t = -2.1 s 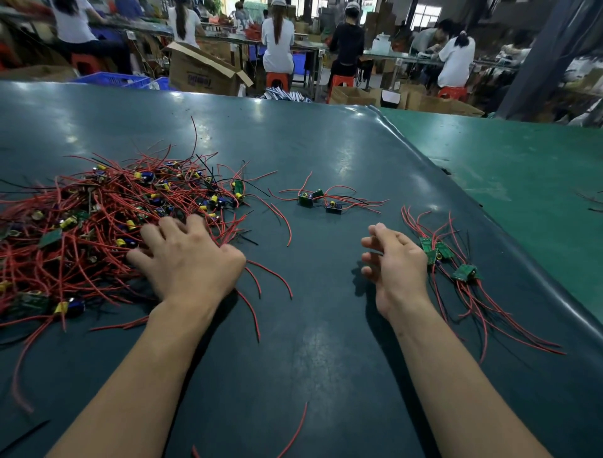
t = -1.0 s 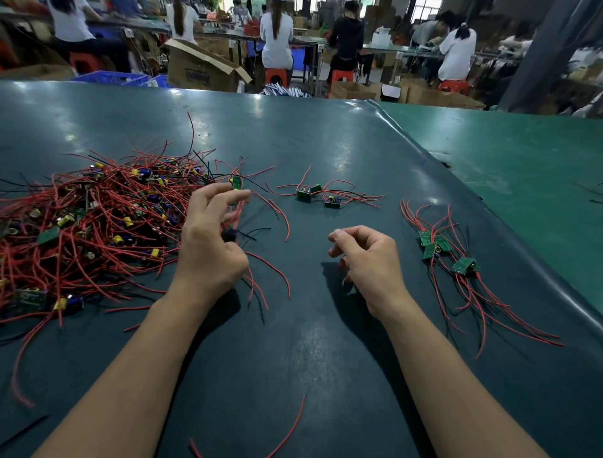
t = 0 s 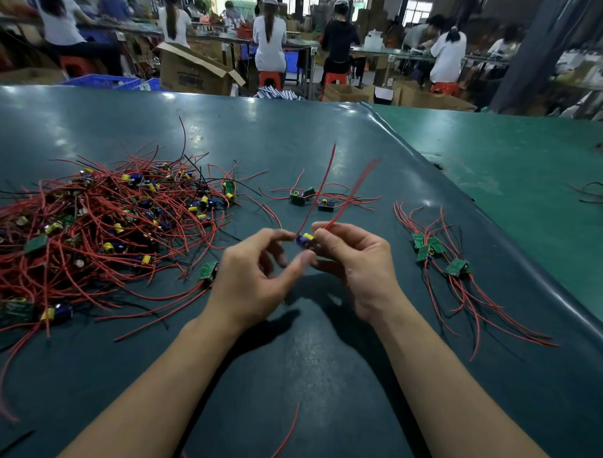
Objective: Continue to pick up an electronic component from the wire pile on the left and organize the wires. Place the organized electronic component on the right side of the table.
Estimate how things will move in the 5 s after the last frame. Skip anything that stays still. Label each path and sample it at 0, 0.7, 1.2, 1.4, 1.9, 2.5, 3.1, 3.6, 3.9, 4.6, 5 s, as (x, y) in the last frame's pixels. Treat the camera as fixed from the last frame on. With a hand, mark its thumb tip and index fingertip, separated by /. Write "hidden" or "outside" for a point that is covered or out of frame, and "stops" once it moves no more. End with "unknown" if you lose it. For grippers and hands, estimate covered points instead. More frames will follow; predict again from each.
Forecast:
small green circuit board with red and black wires: (305, 240) (292, 236) (273, 236) (282, 247) (291, 252) (298, 255) (292, 254) (289, 254) (289, 251) (328, 224) (353, 232)
left hand: (313, 249)/(297, 242) (291, 242)/(286, 232) (281, 238)/(270, 218) (289, 252)/(282, 240) (294, 261)/(294, 241) (302, 265)/(296, 244) (300, 264)/(295, 245) (295, 263)/(291, 242) (295, 261)/(290, 242) (262, 224)/(259, 215) (236, 237)/(221, 241)
right hand: (315, 235)/(313, 227) (376, 219)/(377, 222) (284, 253)/(283, 230) (294, 247)/(291, 228) (301, 238)/(300, 247) (360, 221)/(350, 224) (374, 219)/(370, 221) (311, 236)/(304, 243) (356, 216)/(348, 224) (334, 219)/(327, 239) (414, 216)/(397, 230)

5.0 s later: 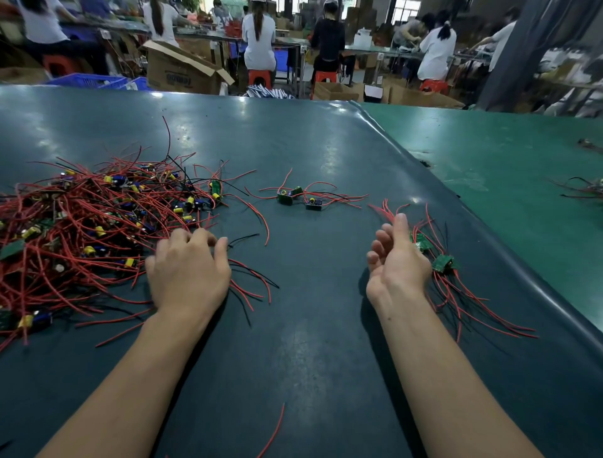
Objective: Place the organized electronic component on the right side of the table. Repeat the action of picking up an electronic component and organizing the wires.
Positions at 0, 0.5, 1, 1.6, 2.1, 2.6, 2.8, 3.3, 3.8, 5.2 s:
small green circuit board with red and black wires: (336, 231) (366, 240) (395, 249) stops
small green circuit board with red and black wires: hidden hidden (254, 218) (286, 234) (285, 237) (276, 228) (267, 224) (257, 216) (262, 215) (237, 206)
left hand: (222, 238)/(207, 242) (205, 269)/(204, 240) (249, 225)/(242, 200) (266, 224)/(273, 230) (280, 236)/(287, 234) (276, 233)/(276, 225) (267, 227)/(267, 220) (256, 221)/(253, 210) (263, 224)/(254, 207) (240, 213)/(229, 206)
right hand: (398, 213)/(382, 228) (371, 218)/(353, 227) (282, 256)/(273, 252) (296, 231)/(286, 229) (292, 237)/(284, 231) (335, 214)/(323, 225) (350, 213)/(340, 222) (320, 216)/(310, 232) (294, 231)/(279, 251) (370, 217)/(362, 223)

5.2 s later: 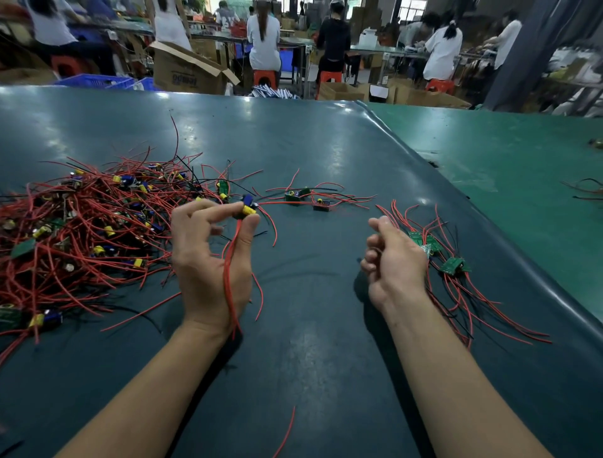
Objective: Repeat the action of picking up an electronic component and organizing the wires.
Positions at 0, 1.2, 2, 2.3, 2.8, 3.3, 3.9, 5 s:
small green circuit board with red and black wires: (248, 206) (282, 234) (287, 242) (288, 243) (289, 244) (287, 243) (276, 229) (295, 235)
left hand: (250, 214)/(239, 206) (291, 237)/(286, 229) (295, 245)/(289, 236) (295, 247)/(290, 238) (294, 247)/(289, 239) (293, 248)/(288, 240) (280, 234)/(277, 221) (281, 238)/(290, 223)
right hand: (381, 218)/(372, 224) (355, 211)/(354, 220) (337, 216)/(338, 228) (336, 220)/(348, 236) (358, 215)/(358, 231) (370, 216)/(378, 234) (314, 230)/(298, 237) (293, 240)/(299, 243)

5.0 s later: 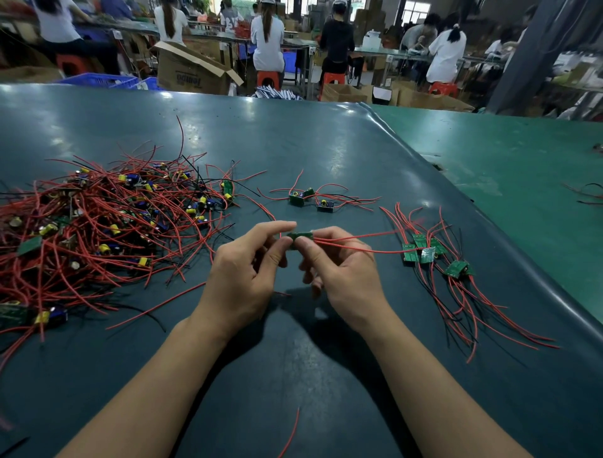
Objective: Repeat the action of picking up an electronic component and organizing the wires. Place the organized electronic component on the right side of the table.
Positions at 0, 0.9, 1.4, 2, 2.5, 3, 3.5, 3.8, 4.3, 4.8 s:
small green circuit board with red and black wires: (300, 236) (422, 246) stops
left hand: (286, 239)/(295, 224) (181, 239)/(160, 221) (148, 230)/(141, 214) (204, 237)/(197, 229) (196, 239)/(157, 218) (201, 237)/(152, 210) (197, 235)/(178, 227) (228, 241)/(216, 232) (224, 216)/(187, 229) (218, 228)/(214, 231)
right hand: (298, 241)/(305, 245) (377, 225)/(370, 232) (356, 227)/(352, 235) (337, 230)/(333, 239) (334, 233)/(330, 242) stops

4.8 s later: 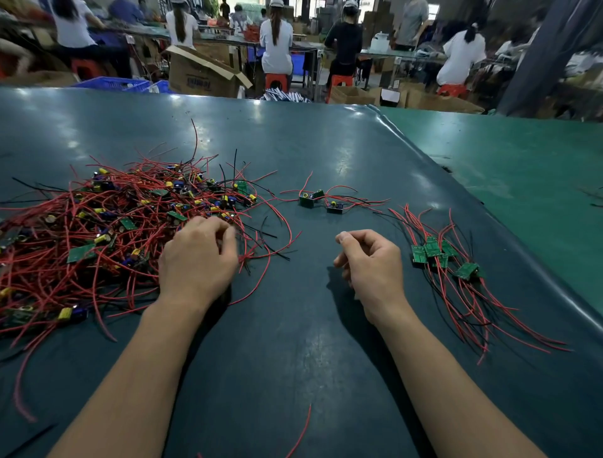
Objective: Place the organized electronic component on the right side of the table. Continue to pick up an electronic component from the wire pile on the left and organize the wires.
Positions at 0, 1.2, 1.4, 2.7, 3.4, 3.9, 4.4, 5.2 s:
small green circuit board with red and black wires: hidden (299, 251) (324, 229) (310, 240) (309, 237) (307, 239) (305, 241) (311, 244)
left hand: (232, 228)/(228, 231) (312, 259)/(313, 225) (308, 242)/(290, 234) (310, 255)/(306, 239) (308, 252)/(305, 236) (307, 252)/(305, 238) (305, 252)/(302, 240) (312, 260)/(307, 247)
right hand: (342, 233)/(339, 243) (308, 242)/(296, 243) (330, 229)/(325, 222) (332, 228)/(319, 238) (365, 219)/(356, 225) (372, 223)/(370, 221) (380, 225)/(387, 228) (346, 236)/(340, 243)

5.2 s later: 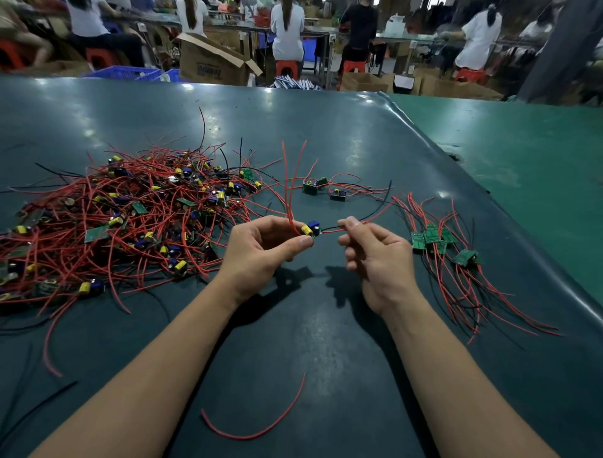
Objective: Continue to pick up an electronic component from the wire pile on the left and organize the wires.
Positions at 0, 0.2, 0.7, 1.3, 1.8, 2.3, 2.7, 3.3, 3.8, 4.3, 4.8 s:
small green circuit board with red and black wires: (310, 229) (306, 223) (272, 208) (307, 237) (311, 235) (304, 239) (307, 238) (304, 241) (296, 221) (336, 222) (415, 197)
left hand: (310, 243)/(306, 231) (306, 236)/(301, 225) (279, 218)/(267, 209) (319, 245)/(314, 226) (323, 239)/(310, 228) (316, 240)/(302, 232) (319, 242)/(307, 229) (317, 244)/(305, 235) (303, 223)/(295, 208) (282, 223)/(281, 220) (234, 198)/(231, 189)
right hand: (344, 221)/(338, 228) (376, 216)/(372, 219) (378, 210)/(380, 207) (327, 229)/(321, 227) (387, 205)/(395, 220) (397, 202)/(400, 206) (328, 227)/(317, 226) (387, 213)/(386, 224) (322, 230)/(308, 233) (336, 219)/(332, 234) (416, 198)/(415, 209)

